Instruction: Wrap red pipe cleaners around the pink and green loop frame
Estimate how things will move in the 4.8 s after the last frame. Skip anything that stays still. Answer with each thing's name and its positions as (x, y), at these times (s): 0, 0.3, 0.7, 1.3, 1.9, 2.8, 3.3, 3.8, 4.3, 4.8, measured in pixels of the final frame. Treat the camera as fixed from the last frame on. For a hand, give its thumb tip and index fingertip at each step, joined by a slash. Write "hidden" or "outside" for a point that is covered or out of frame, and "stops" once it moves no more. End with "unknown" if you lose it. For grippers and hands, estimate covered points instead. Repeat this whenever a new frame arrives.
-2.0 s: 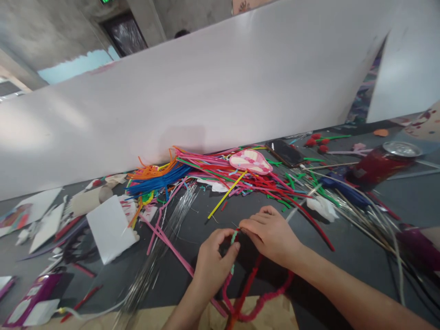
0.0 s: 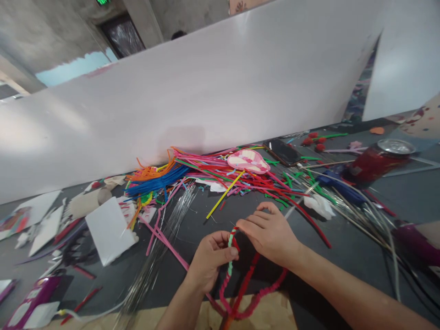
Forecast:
left hand: (241, 252)/(237, 245) (242, 249)/(234, 248) (227, 228)/(233, 241) (230, 231)/(230, 240) (242, 252)/(235, 247) (227, 238)/(231, 239) (234, 243)/(234, 240) (239, 251)/(233, 239) (231, 237)/(228, 235) (233, 255)/(237, 248)

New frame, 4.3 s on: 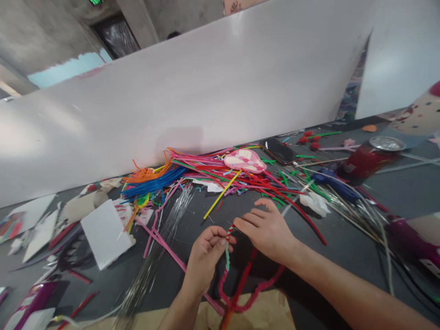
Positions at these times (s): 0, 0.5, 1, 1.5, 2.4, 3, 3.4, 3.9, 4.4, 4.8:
pink and green pipe cleaner loop frame with red stem: (247, 268) (253, 272) (252, 286) (252, 284) (237, 255) (231, 264) (235, 261) (239, 263) (240, 262) (233, 255)
red pipe cleaner: hidden hidden hidden hidden (266, 175) (269, 135) (256, 209) (261, 217) (274, 218) (285, 221)
left hand: (228, 237)/(225, 235) (230, 255)/(234, 247) (229, 274)/(228, 270) (230, 270)/(233, 267) (219, 228)/(220, 222) (278, 306)/(287, 295) (228, 224)/(233, 222) (228, 218)/(226, 209) (226, 225)/(223, 215) (219, 219)/(216, 215)
right hand: (243, 223)/(236, 224) (244, 228)/(234, 230) (242, 238)/(231, 245) (239, 237)/(230, 242) (266, 181)/(267, 184) (265, 133)/(266, 135) (256, 210)/(252, 209) (245, 219)/(240, 220) (256, 218)/(250, 218) (265, 226)/(265, 232)

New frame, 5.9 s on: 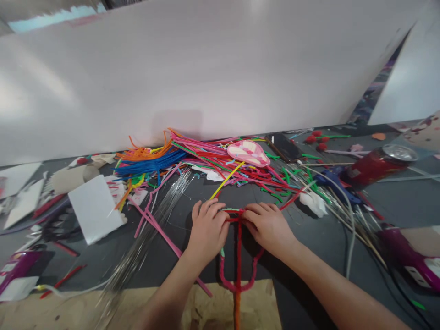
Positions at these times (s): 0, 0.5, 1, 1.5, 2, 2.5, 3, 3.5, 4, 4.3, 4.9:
pink and green pipe cleaner loop frame with red stem: (239, 249) (238, 248) (243, 254) (241, 252) (240, 252) (234, 252) (232, 250) (231, 247) (226, 245) (225, 244) (226, 250)
red pipe cleaner: (261, 216) (258, 215) (269, 221) (266, 220) (265, 217) (258, 217) (256, 215) (253, 215) (246, 211) (243, 210) (248, 218)
left hand: (225, 220)/(229, 220) (221, 217)/(226, 217) (228, 223)/(226, 200) (227, 218)/(230, 216) (221, 215)/(225, 217) (217, 210)/(219, 204) (221, 210)/(224, 209) (222, 211)/(226, 211) (214, 203)/(216, 204) (212, 202)/(214, 203) (217, 206)/(220, 207)
right hand: (245, 217)/(242, 218) (244, 216)/(240, 213) (241, 217)/(240, 217) (259, 206)/(254, 204) (271, 215)/(271, 220) (257, 217)/(257, 221) (253, 215)/(255, 218) (249, 214)/(252, 217) (277, 204)/(274, 199) (276, 190)/(273, 181) (272, 167)/(270, 166)

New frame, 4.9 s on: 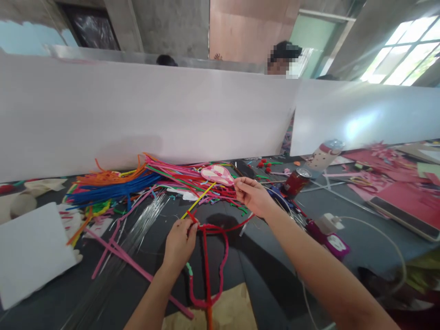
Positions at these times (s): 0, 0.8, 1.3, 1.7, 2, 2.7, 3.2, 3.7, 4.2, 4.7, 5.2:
pink and green pipe cleaner loop frame with red stem: (206, 266) (207, 267) (206, 262) (212, 262) (214, 272) (216, 272) (211, 270) (209, 267) (212, 275) (216, 282) (218, 285)
red pipe cleaner: (223, 229) (223, 231) (221, 225) (217, 223) (220, 232) (225, 233) (219, 230) (210, 227) (212, 236) (222, 245) (219, 248)
left hand: (196, 224)/(199, 225) (197, 224)/(198, 226) (191, 219)/(194, 220) (192, 221)/(194, 221) (199, 234)/(201, 234) (200, 239)/(205, 239) (192, 237)/(197, 238) (186, 235)/(192, 234) (193, 241)/(198, 238) (201, 247)/(205, 245) (203, 249)/(206, 247)
right hand: (237, 184)/(236, 184) (293, 248)/(290, 242) (295, 244)/(284, 237) (229, 235)/(223, 234) (226, 230)/(224, 231) (238, 225)/(237, 227) (243, 216)/(239, 211) (240, 217)/(235, 222) (193, 231)/(203, 233) (111, 168)/(116, 177) (124, 207)/(129, 209)

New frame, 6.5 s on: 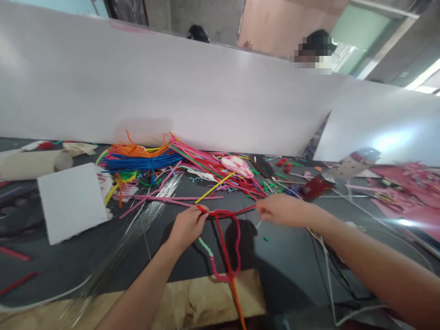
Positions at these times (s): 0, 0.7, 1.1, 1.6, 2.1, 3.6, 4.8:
left hand: (207, 213)/(210, 215) (212, 219)/(215, 217) (212, 220)/(215, 219) (213, 218)/(215, 221) (215, 218)/(216, 219) stops
right hand: (260, 216)/(260, 218) (256, 229)/(252, 232) (243, 214)/(240, 209) (234, 216)/(229, 215) (232, 216)/(230, 219) (230, 215)/(228, 218) (229, 217)/(227, 218)

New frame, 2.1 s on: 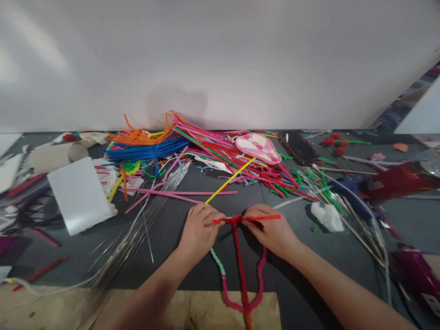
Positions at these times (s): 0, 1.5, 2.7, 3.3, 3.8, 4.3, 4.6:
red pipe cleaner: (245, 219) (240, 218) (237, 216) (235, 212) stops
left hand: (222, 221)/(226, 220) (226, 220)/(231, 222) (227, 218)/(229, 219) stops
right hand: (245, 219)/(243, 222) (243, 216)/(241, 219) (241, 218)/(239, 218) (238, 218)/(237, 219) (237, 217)/(235, 219) (238, 217)/(232, 216) (240, 213)/(234, 214)

